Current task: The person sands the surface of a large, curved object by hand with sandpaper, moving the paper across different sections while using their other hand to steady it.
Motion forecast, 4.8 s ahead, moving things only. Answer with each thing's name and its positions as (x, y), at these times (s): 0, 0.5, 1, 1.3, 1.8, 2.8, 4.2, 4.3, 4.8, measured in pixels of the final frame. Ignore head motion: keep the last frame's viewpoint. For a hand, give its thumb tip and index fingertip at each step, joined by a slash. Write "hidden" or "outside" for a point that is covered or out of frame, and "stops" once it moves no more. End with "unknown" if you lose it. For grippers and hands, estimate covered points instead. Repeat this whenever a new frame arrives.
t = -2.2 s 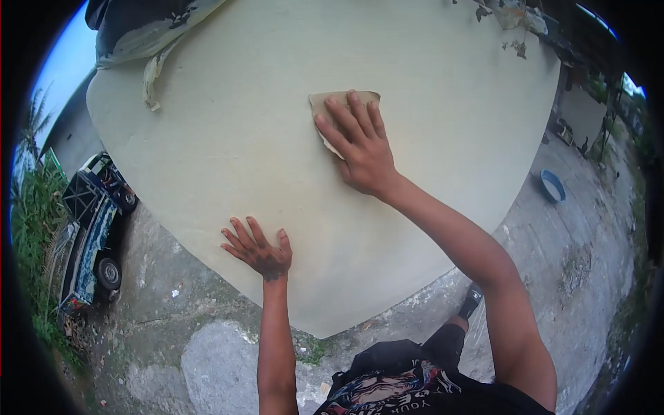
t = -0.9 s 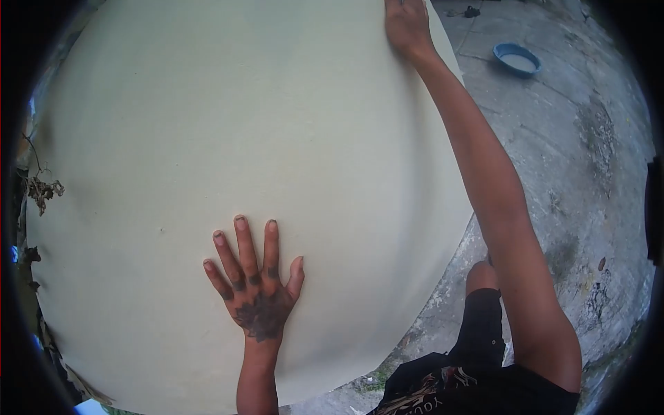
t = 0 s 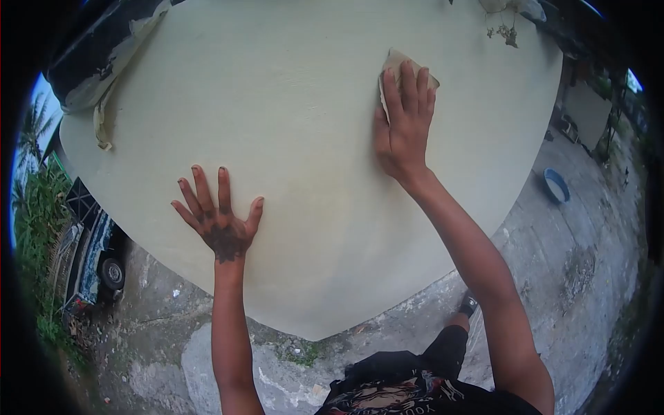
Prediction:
folded brown sandpaper: (406, 81) (167, 120) (270, 23) (374, 118) (542, 84) (401, 29) (470, 115) (496, 108) (481, 209)
left hand: (261, 198)/(226, 169) (239, 245)/(205, 233) (241, 242)/(204, 232) (321, 180)/(287, 144) (425, 174)/(427, 138) (241, 226)/(198, 211) (348, 188)/(318, 160) (374, 184)/(350, 154) (409, 183)/(395, 155)
right hand: (378, 116)/(383, 76) (188, 160)/(142, 147) (260, 79)/(227, 39) (369, 138)/(354, 106) (537, 87)/(545, 78) (365, 61)/(378, 17) (458, 134)/(459, 107) (486, 122)/(493, 99) (477, 207)/(486, 205)

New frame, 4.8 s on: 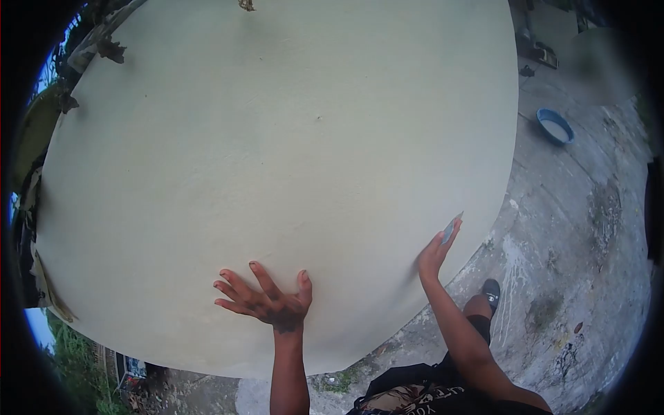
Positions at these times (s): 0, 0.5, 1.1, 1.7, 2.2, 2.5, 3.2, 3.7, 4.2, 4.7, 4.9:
folded brown sandpaper: (452, 227) (246, 213) (221, 251) (435, 132) (515, 37) (477, 34) outside outside outside outside (332, 25)
left hand: (299, 272)/(251, 260) (198, 333)/(164, 331) (192, 341)/(161, 343) (341, 237)/(298, 217) (366, 221)/(330, 198) (364, 222)/(327, 202) (354, 232)/(327, 215) (436, 124)/(408, 88) (437, 130)/(413, 96) (289, 212)/(221, 213) (289, 214)/(224, 214)
right hand: (445, 228)/(460, 216) (244, 244)/(225, 204) (232, 273)/(197, 257) (420, 161)/(420, 122) (511, 40)/(518, 38) (468, 53)/(479, 29) (397, 8)/outside (479, 3)/outside outside outside (335, 67)/(299, 8)

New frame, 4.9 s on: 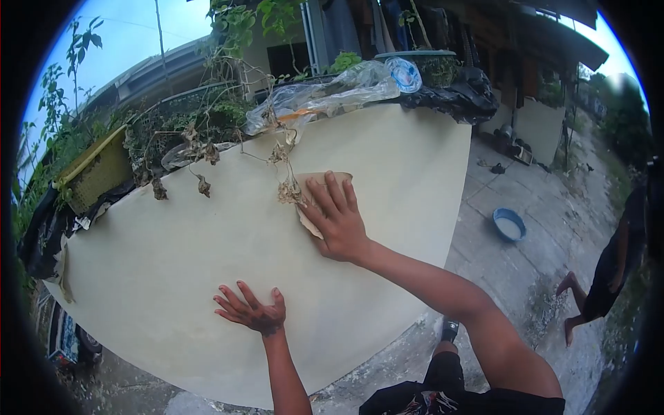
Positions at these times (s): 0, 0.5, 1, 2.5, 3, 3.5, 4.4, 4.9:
folded brown sandpaper: (321, 197) (415, 144) (470, 157) (331, 178) (348, 185) (349, 236) (467, 180) (464, 201)
left hand: (271, 288)/(237, 281) (275, 287)/(241, 280) (374, 238)/(353, 223) (278, 296)/(248, 287) (280, 298)/(250, 288) (280, 298)/(250, 289) (405, 215)/(404, 188) (418, 202)/(414, 177)
right hand: (316, 219)/(306, 187) (403, 164)/(403, 135) (465, 162)/(473, 149) (325, 214)/(310, 185) (342, 224)/(329, 203) (350, 252)/(335, 244) (449, 188)/(462, 172) (462, 199)/(463, 189)

